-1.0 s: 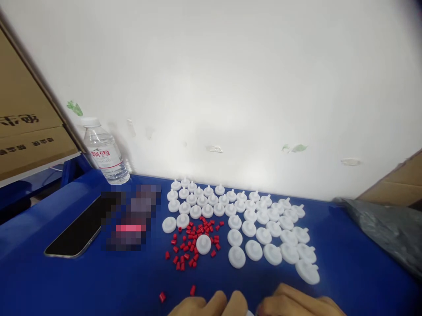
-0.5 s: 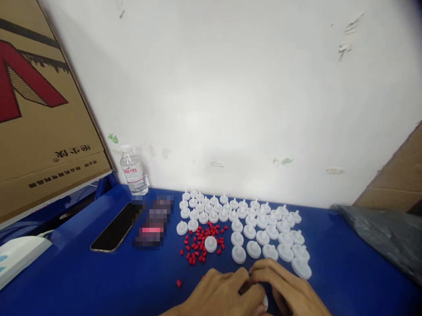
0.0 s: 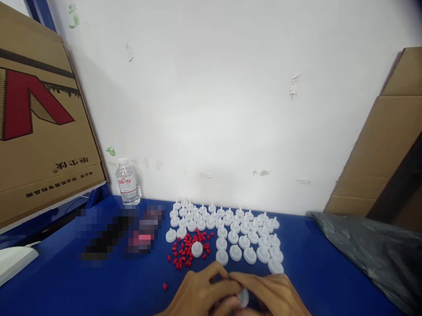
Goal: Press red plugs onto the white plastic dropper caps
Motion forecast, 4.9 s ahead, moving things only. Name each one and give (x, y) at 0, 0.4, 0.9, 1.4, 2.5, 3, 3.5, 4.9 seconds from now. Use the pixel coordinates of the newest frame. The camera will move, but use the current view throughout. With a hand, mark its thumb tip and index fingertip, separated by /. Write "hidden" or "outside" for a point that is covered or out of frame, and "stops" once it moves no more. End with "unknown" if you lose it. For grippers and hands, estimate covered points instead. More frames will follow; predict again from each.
white dropper cap: (243, 298) (248, 294) (246, 311) (252, 310) (293, 249) stops
white dropper cap: (196, 249) (196, 249) (196, 249) (196, 249) (198, 248) (233, 292) (238, 295) (235, 299)
left hand: (238, 298)/(240, 290) (233, 283)/(226, 306) (239, 299)/outside (236, 299)/outside (197, 240)/(194, 249) (223, 285)/(225, 288) (196, 273)/(185, 280) (220, 290)/(234, 280)
right hand: (239, 314)/(233, 273) (247, 310)/(240, 277) outside/(234, 289) outside/(237, 290) (285, 235)/(285, 234) (232, 314)/(229, 278) (237, 305)/(229, 288) (233, 314)/(224, 286)

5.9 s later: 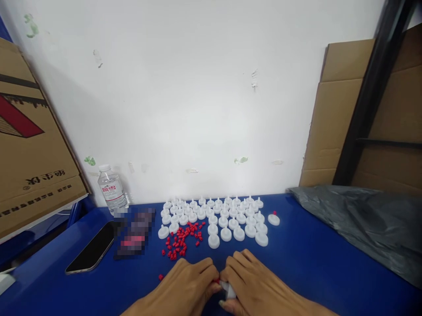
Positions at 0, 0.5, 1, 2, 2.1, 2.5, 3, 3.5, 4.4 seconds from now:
white dropper cap: (229, 290) (264, 217) (277, 226) (276, 230) stops
white dropper cap: (214, 241) (214, 241) (214, 241) (214, 241) (214, 241) (218, 257) (228, 271) (229, 267) (227, 274)
small red plug: (217, 282) (254, 214) (272, 222) (277, 223) stops
left hand: (216, 285)/(213, 294) (180, 276)/(204, 244) (193, 242)/(201, 241) (198, 247)/(204, 251) (199, 247)/(204, 251) (199, 245)/(207, 246) (206, 252)/(217, 245) (214, 264)/(223, 261) (213, 272)/(213, 290)
right hand: (219, 307)/(226, 291) (262, 215)/(259, 217) (282, 220)/(277, 221) (228, 280)/(210, 251) (226, 286)/(207, 252) (230, 294)/(213, 267) (226, 297)/(220, 277) (232, 274)/(223, 274) (237, 281)/(235, 300)

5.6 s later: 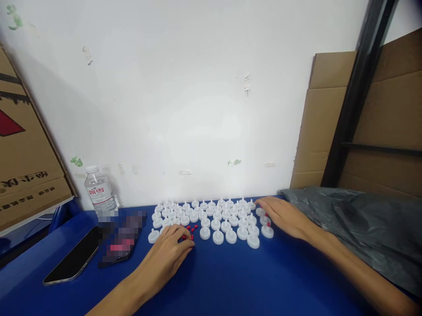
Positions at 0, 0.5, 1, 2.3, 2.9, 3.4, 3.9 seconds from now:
white dropper cap: (253, 241) (253, 241) (235, 270) (220, 268) (218, 280) (214, 282) (243, 234)
small red plug: hidden hidden (196, 250) (208, 270) (206, 275) (223, 253) (235, 237)
left hand: (189, 245)/(196, 249) (191, 247)/(196, 250) (196, 251)/(202, 249) (210, 275)/(217, 266) (204, 275)/(208, 290) (203, 277)/(205, 297) (191, 250)/(198, 253)
right hand: (262, 202)/(255, 208) (251, 238)/(255, 239) (236, 291)/(228, 261) (222, 283)/(213, 256) (223, 287)/(209, 272) (222, 289)/(207, 273) (243, 233)/(235, 232)

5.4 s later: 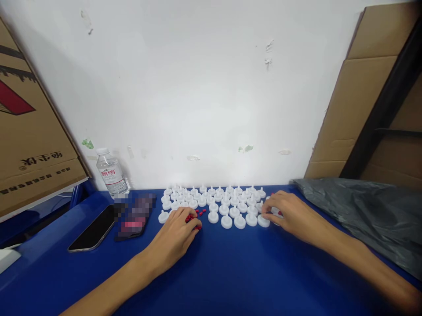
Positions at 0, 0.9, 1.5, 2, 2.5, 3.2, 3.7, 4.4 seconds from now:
white dropper cap: (264, 220) (247, 249) (243, 249) (239, 251) (239, 250) (234, 255) (233, 264) (234, 254)
left hand: (196, 228)/(202, 229) (193, 224)/(203, 224) (197, 226)/(205, 225) (199, 227)/(210, 225) (209, 240)/(218, 236) (219, 256)/(229, 249) (218, 264)/(219, 275) (212, 250)/(214, 244)
right hand: (265, 213)/(264, 218) (243, 261)/(240, 246) (240, 259)/(236, 249) (236, 264)/(230, 247) (234, 262)/(229, 242) (227, 269)/(223, 245) (227, 281)/(221, 249) (229, 255)/(224, 247)

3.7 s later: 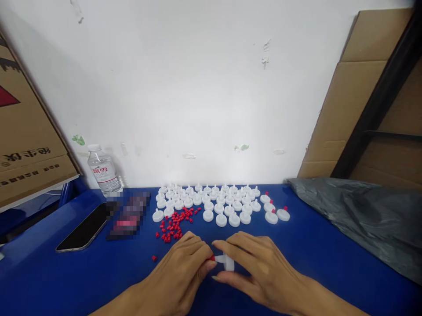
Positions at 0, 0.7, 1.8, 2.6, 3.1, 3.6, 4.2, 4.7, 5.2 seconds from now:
white dropper cap: (227, 262) (228, 252) (279, 203) stops
white dropper cap: (256, 206) (256, 206) (256, 206) (247, 217) (222, 247) (221, 244) (222, 244) (223, 252) (220, 249)
small red plug: (213, 258) (215, 252) hidden (281, 198) stops
small red plug: hidden hidden hidden (200, 235) (209, 242) (208, 244) (208, 242) (209, 248) (211, 252)
left hand: (212, 262)/(212, 273) (206, 249)/(209, 243) (190, 223)/(195, 224) (198, 238)/(202, 236) (208, 246)/(209, 245) (210, 246)/(208, 245) (209, 245)/(207, 244) (207, 253)/(208, 266) (210, 255)/(208, 254)
right hand: (220, 279)/(216, 247) (223, 253)/(219, 245) (269, 189)/(271, 194) (245, 221)/(236, 219) (228, 254)/(215, 252) (229, 253)/(222, 253) (224, 255)/(216, 242) (223, 266)/(224, 256) (226, 258)/(215, 257)

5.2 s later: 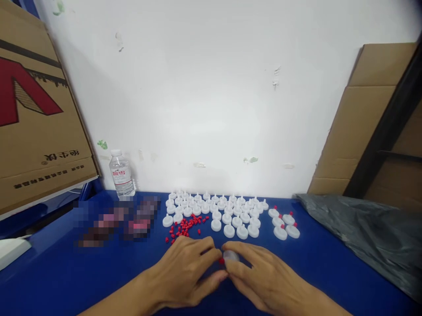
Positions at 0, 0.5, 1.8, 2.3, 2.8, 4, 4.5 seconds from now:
white dropper cap: (231, 258) (295, 194) hidden (281, 210) stops
white dropper cap: (264, 206) (264, 206) (266, 205) (296, 197) (232, 261) (234, 262) (230, 264)
small red plug: (222, 261) (290, 186) hidden (283, 204) stops
small red plug: hidden hidden hidden hidden (213, 239) (221, 259) (219, 261)
left hand: (220, 264)/(218, 263) (193, 222)/(195, 229) (198, 232)/(204, 235) (202, 231)/(206, 232) (213, 243)/(221, 236) (222, 263)/(226, 261) (220, 262)/(217, 271)
right hand: (236, 268)/(226, 266) (289, 193)/(284, 193) (269, 204)/(262, 204) (282, 191)/(280, 193) (230, 273)/(221, 254) (233, 270)/(232, 263) (239, 271)/(231, 280)

